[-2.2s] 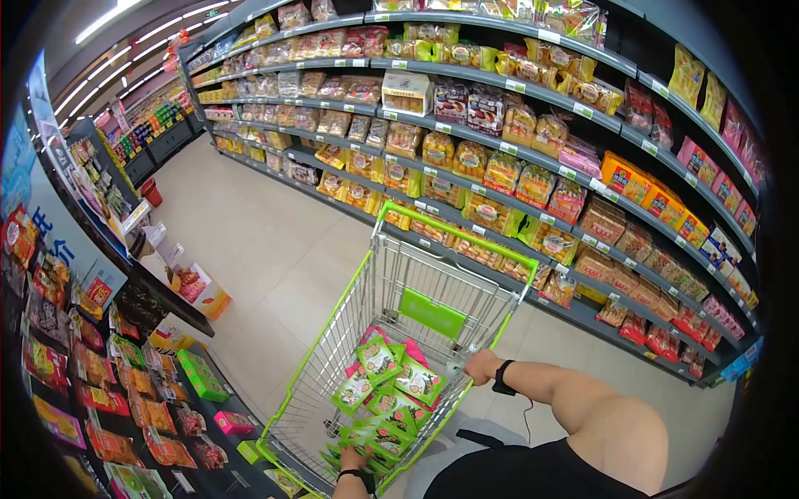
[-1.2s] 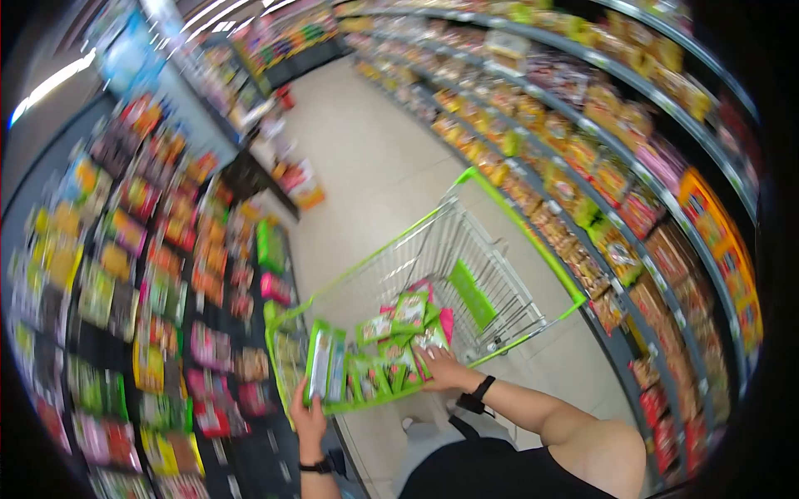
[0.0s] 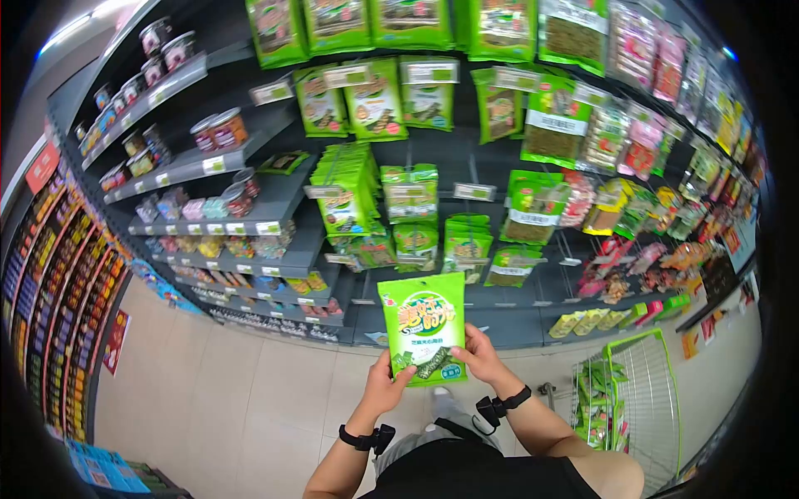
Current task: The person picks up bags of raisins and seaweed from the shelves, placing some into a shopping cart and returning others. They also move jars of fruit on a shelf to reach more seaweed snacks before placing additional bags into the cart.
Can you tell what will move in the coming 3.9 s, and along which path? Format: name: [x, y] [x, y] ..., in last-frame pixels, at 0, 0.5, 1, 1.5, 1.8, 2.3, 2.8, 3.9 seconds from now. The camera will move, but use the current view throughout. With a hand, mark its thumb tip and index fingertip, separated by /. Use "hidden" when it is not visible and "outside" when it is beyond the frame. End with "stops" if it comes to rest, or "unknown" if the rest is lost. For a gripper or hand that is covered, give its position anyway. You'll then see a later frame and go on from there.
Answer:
green sesame seaweed snack bag: [424, 328] [329, 196] [287, 141] [296, 125] [305, 130] [304, 133] [302, 140] [307, 135]
left hand: [415, 367]/[408, 348] [321, 274]/[310, 260] [301, 227]/[280, 200] [282, 244]/[281, 235] [282, 267]/[283, 267] [279, 267]/[280, 266] [271, 266]/[272, 265] [268, 260]/[270, 258]
right hand: [450, 348]/[447, 332] [358, 244]/[358, 230] [321, 179]/[325, 164] [313, 153]/[319, 142] [316, 154]/[323, 143] [306, 159]/[318, 146] [298, 167]/[310, 152] [303, 154]/[313, 144]

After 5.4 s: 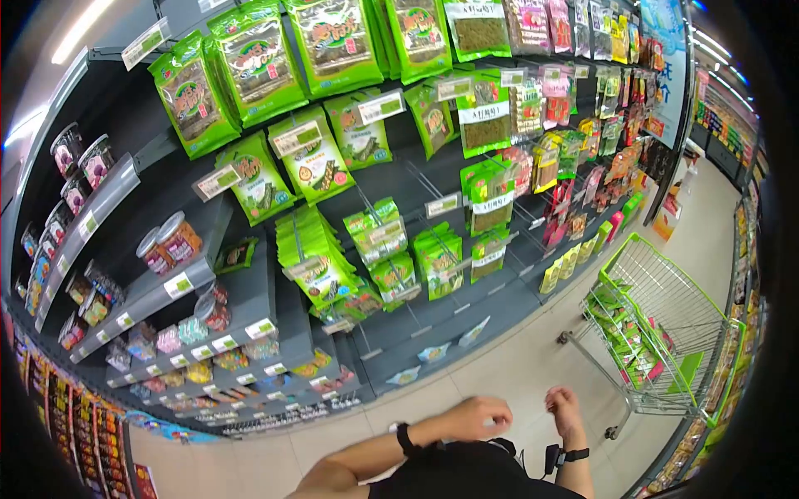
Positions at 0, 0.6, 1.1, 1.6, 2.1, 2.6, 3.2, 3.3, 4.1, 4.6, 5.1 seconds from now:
green sesame seaweed snack bag: [257, 181] [261, 170] [252, 183] [245, 222] [382, 182] [398, 135] [394, 137] [394, 135] [400, 135] stops
left hand: [504, 425]/[504, 421] [286, 189]/[260, 194] [263, 180]/[220, 179] [248, 218]/[210, 222] [387, 205]/[347, 191] [399, 152]/[365, 137] [395, 151]/[366, 137] stops
right hand: [552, 393]/[551, 395] [568, 379]/[568, 381] [540, 290]/[540, 291] [484, 292]/[483, 291] [504, 292]/[500, 290] [535, 279]/[533, 279] [530, 272]/[528, 272] [528, 275]/[526, 274] [526, 268]/[523, 268] stops

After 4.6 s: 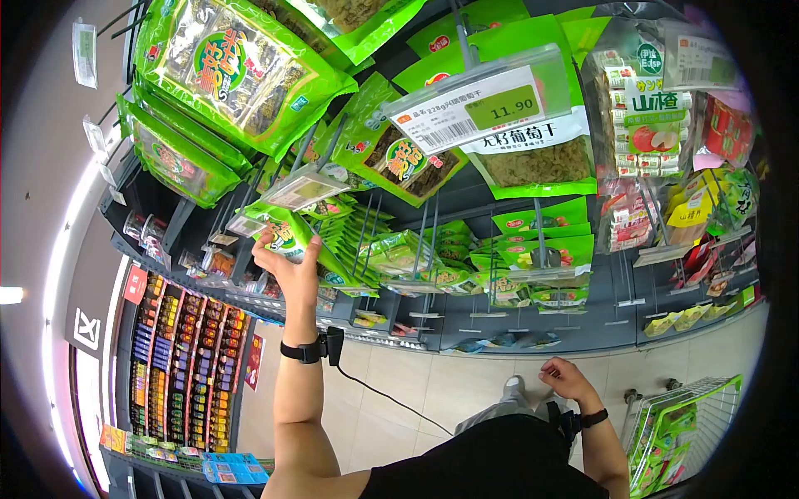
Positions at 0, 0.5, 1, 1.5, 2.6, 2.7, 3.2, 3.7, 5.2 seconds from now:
green sesame seaweed snack bag: [292, 237] [294, 231] [326, 172] [334, 176] stops
left hand: [315, 239]/[272, 236] [315, 231]/[277, 222] [339, 190]/[295, 178] [441, 363]/[437, 361] outside outside outside outside [337, 487]/[335, 476]
right hand: [541, 377]/[544, 371] [537, 376]/[542, 371] [542, 378]/[546, 374] [500, 398]/[510, 389] unknown

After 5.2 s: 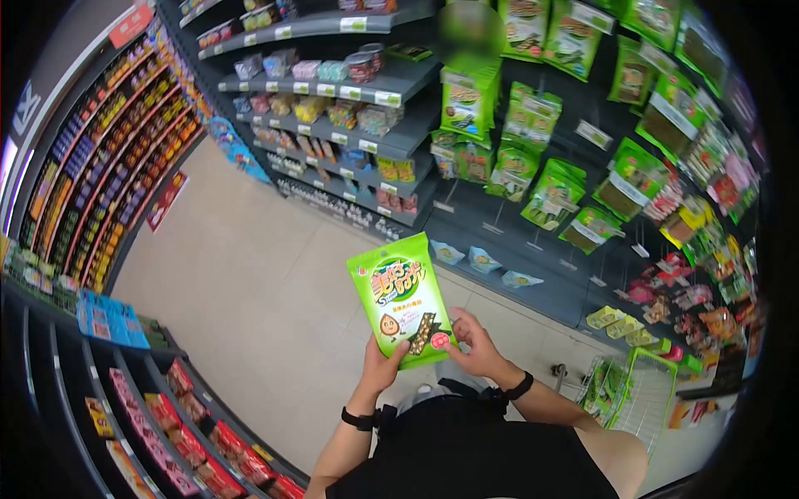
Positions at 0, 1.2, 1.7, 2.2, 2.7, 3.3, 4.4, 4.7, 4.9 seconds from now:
green almond seaweed snack bag: [403, 303] [525, 75] [534, 69] [493, 54] [515, 46] [533, 30] [524, 28] stops
left hand: [408, 341]/[400, 322] [418, 164]/[421, 164] [418, 160]/[421, 160] [416, 152]/[420, 153] [416, 154]/[419, 155] [414, 157]/[416, 156] [431, 185]/[433, 184] [477, 244]/[481, 239] [514, 301]/[520, 297]
right hand: [447, 345]/[446, 318] [514, 86]/[512, 85] [508, 67]/[512, 69] [470, 54]/[473, 56] [464, 53]/[471, 55] [475, 56]/[483, 58] [487, 67]/[495, 62] [541, 206]/[544, 205] [570, 305]/[573, 309]

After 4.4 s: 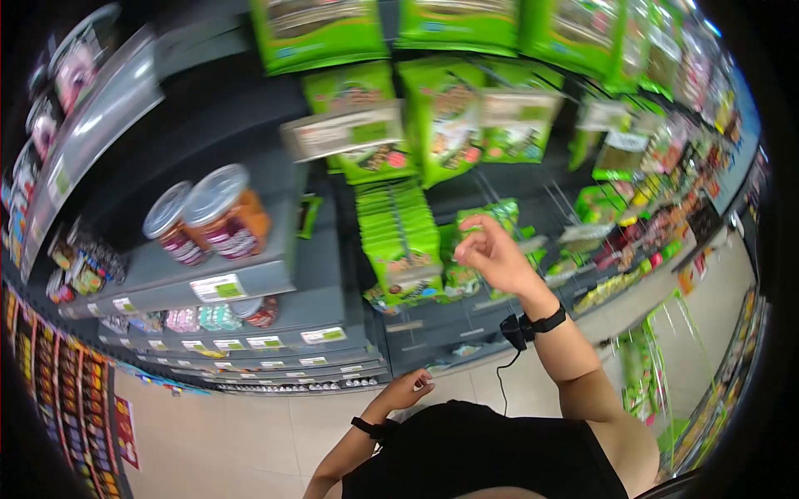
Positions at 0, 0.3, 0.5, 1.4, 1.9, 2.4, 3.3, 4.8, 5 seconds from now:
green almond seaweed snack bag: hidden hidden hidden [702, 363] [666, 368] [672, 363] [699, 388] [386, 238] [388, 203]
left hand: [434, 387]/[429, 379] [514, 405]/[510, 393] [568, 413]/[567, 403] [693, 372]/[692, 371] [661, 367]/[656, 368] [665, 362]/[664, 364] [689, 400]/[691, 397] [402, 435]/[394, 422] [401, 408]/[397, 396]
right hand: [462, 252]/[464, 232] [572, 356]/[571, 350] [621, 393]/[621, 389] [685, 409]/[682, 411] [686, 422]/[685, 424] [688, 421]/[686, 424] [682, 407]/[685, 395] [431, 256]/[421, 242] [431, 231]/[425, 211]

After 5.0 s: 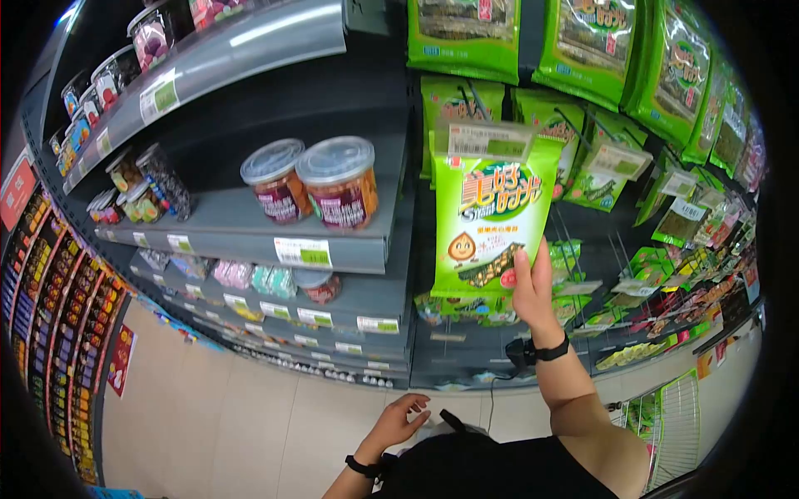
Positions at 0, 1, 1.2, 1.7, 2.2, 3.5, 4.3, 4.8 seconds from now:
green almond seaweed snack bag: [492, 215] [519, 213] [532, 213] [541, 219] [553, 222] [479, 138] [479, 138] hidden
left hand: [429, 414]/[428, 401] [366, 388]/[374, 378] [364, 399]/[377, 391] [361, 394]/[375, 387] [358, 385]/[372, 378] [398, 432]/[406, 421] outside/[526, 494] [618, 468]/[619, 466]
right hand: [520, 250]/[517, 231] [492, 239]/[497, 221] [489, 237]/[495, 223] [485, 244]/[491, 231] [493, 245]/[501, 234] [520, 348]/[529, 345] [537, 484]/[541, 475] [619, 475]/[621, 475]

